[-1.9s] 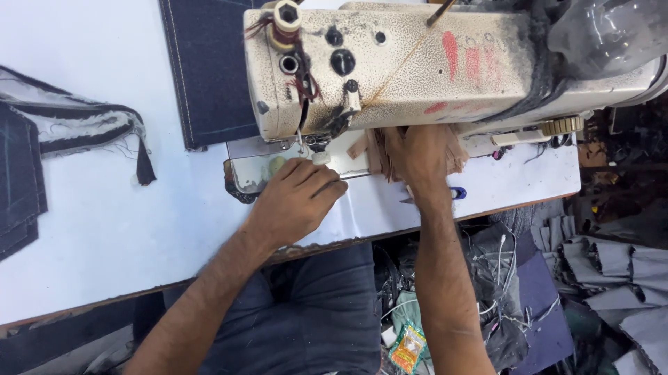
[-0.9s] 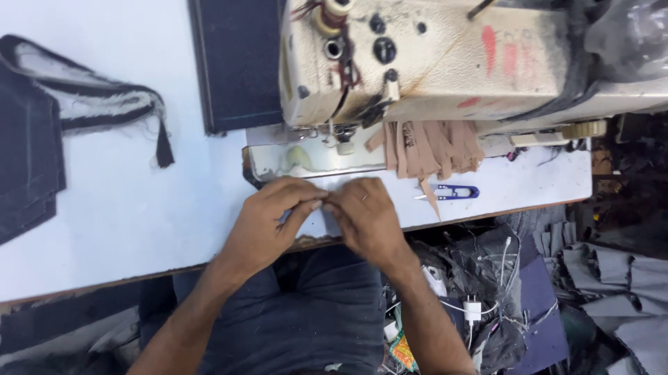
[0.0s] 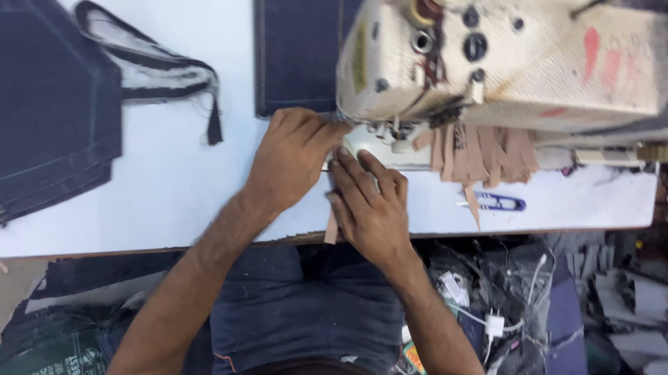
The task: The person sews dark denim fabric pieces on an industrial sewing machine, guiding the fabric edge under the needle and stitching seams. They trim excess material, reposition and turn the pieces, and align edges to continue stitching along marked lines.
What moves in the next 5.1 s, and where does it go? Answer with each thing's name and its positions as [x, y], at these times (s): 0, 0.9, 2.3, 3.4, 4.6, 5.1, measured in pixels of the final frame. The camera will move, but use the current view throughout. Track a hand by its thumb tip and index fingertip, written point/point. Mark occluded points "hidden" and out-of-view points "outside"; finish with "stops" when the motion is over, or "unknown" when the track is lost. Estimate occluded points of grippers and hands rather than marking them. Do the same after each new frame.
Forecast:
dark denim pocket piece: [47, 94] [27, 111] [310, 219] [319, 212] [312, 201] [312, 195]
tan fabric strip: [335, 193] [320, 200] [333, 155] hidden hidden hidden
left hand: [330, 143]/[345, 122] outside [287, 179]/[287, 166] [313, 157]/[317, 146] [311, 174]/[318, 147] [313, 168]/[317, 136]
right hand: [334, 195]/[336, 165] [318, 211]/[323, 176] [317, 230]/[326, 182] [321, 243]/[332, 199] [336, 226]/[358, 177] [328, 179]/[329, 147]

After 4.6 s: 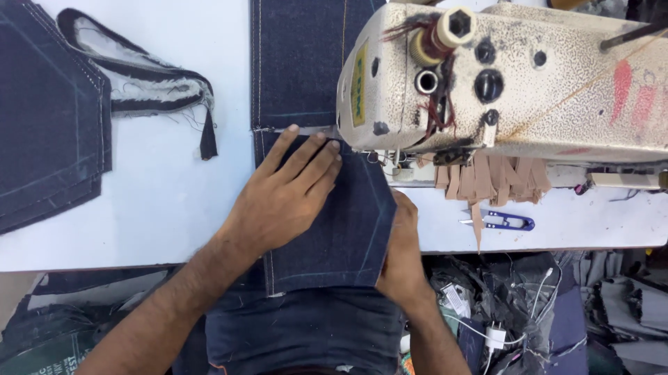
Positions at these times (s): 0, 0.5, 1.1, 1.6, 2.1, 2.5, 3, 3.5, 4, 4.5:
dark denim pocket piece: [324, 214] [323, 207] [324, 188] [320, 186] [308, 159] [302, 156] [301, 158] [299, 159] stops
left hand: [325, 188]/[333, 161] [327, 182]/[332, 149] [328, 168]/[332, 138] [327, 164]/[330, 138] [311, 264]/[316, 222] [307, 234]/[308, 222] [307, 240]/[309, 225] [311, 241]/[307, 227] [307, 242]/[307, 227] [314, 244]/[310, 226]
right hand: [349, 243]/[373, 192] [342, 193]/[345, 160] [343, 178]/[346, 145] [343, 175]/[347, 144] [355, 230]/[353, 221] [359, 240]/[366, 231] [318, 258]/[326, 236] [317, 264]/[324, 236] [318, 261]/[326, 239] [333, 247]/[339, 227]

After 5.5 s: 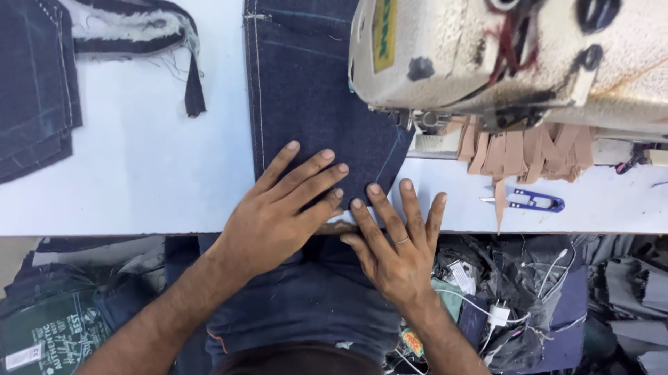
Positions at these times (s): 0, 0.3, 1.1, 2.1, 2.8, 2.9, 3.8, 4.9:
dark denim pocket piece: [324, 117] [324, 84] outside outside outside outside outside [324, 25]
left hand: [328, 218]/[334, 201] [333, 183]/[340, 167] [346, 84]/[355, 67] [336, 102]/[332, 94] [338, 96]/[337, 86] [337, 97]/[336, 87] [331, 102]/[330, 90] [334, 147]/[344, 136]
right hand: [346, 237]/[355, 205] [346, 213]/[360, 176] [355, 135]/[376, 111] [505, 110]/[526, 107] [464, 133]/[476, 132] [466, 141]/[477, 139] [515, 104]/[523, 101] [345, 199]/[341, 172]

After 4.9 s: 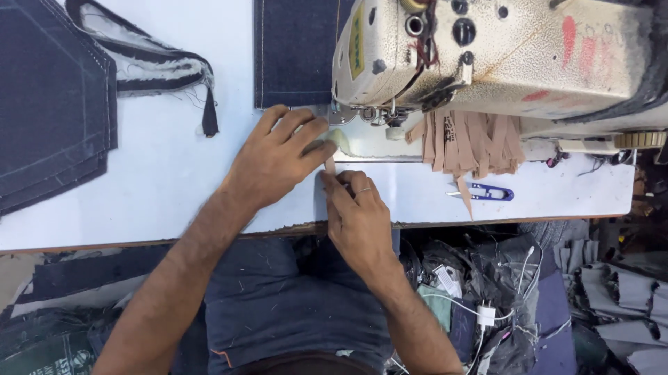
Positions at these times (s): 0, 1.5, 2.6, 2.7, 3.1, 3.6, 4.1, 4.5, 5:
dark denim pocket piece: [50, 96] [27, 113] [298, 194] [298, 196] [318, 215] [335, 237] [335, 212] stops
tan fabric strip: [330, 169] [338, 185] [346, 139] [347, 140] [362, 156] [341, 152] hidden hidden hidden
left hand: [318, 153]/[326, 143] outside [272, 203]/[257, 163] [286, 180]/[279, 143] [301, 171]/[298, 154] [345, 215]/[342, 200] [328, 154]/[328, 142] [321, 167]/[322, 157] [319, 157]/[325, 144]
right hand: [332, 198]/[326, 173] [331, 204]/[342, 178] [337, 212]/[349, 183] [337, 214]/[349, 185] [342, 218]/[344, 187] [336, 228]/[343, 192] [332, 232]/[339, 189] [339, 227]/[343, 196] [335, 228]/[339, 198]

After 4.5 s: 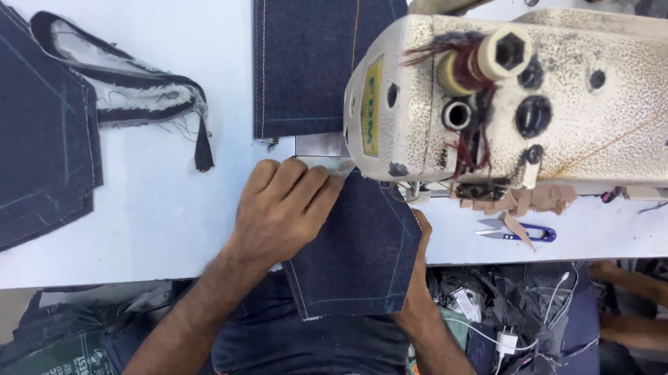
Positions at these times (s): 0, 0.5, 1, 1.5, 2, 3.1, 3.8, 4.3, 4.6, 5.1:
dark denim pocket piece: [347, 242] [347, 236] [346, 232] [331, 214] [332, 199] [320, 166] [314, 158] [316, 161] [312, 162] [310, 164]
left hand: [330, 188]/[332, 176] [328, 175]/[335, 161] [337, 185]/[340, 167] [328, 179]/[338, 155] [330, 162]/[338, 135] [315, 273]/[321, 222] [312, 249]/[316, 230] [319, 239]/[319, 225] stops
right hand: [348, 248]/[354, 215] [344, 250]/[350, 217] [340, 263]/[351, 214] [389, 211]/[399, 182] [347, 186]/[352, 153] [363, 232]/[364, 224] [328, 257]/[338, 240] stops

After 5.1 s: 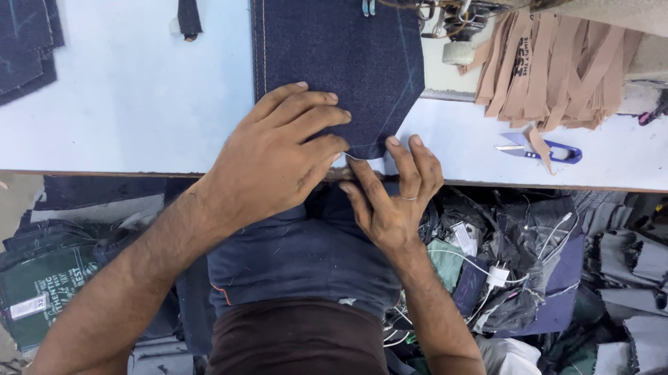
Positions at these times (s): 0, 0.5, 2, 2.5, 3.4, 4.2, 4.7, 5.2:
dark denim pocket piece: [336, 68] [336, 64] outside outside outside outside outside outside
tan fabric strip: hidden hidden hidden hidden hidden hidden [554, 88] [361, 150]
left hand: [335, 157]/[336, 144] [335, 160]/[338, 145] [357, 75]/[365, 54] [371, 17]/outside outside outside [364, 9]/outside [344, 143]/[350, 121]
right hand: [343, 184]/[356, 161] [354, 182]/[368, 153] [364, 112]/[387, 67] [375, 75]/[399, 58] [534, 48]/[571, 40] [543, 35]/[552, 38] [589, 80]/[579, 87] [371, 99]/[369, 90]

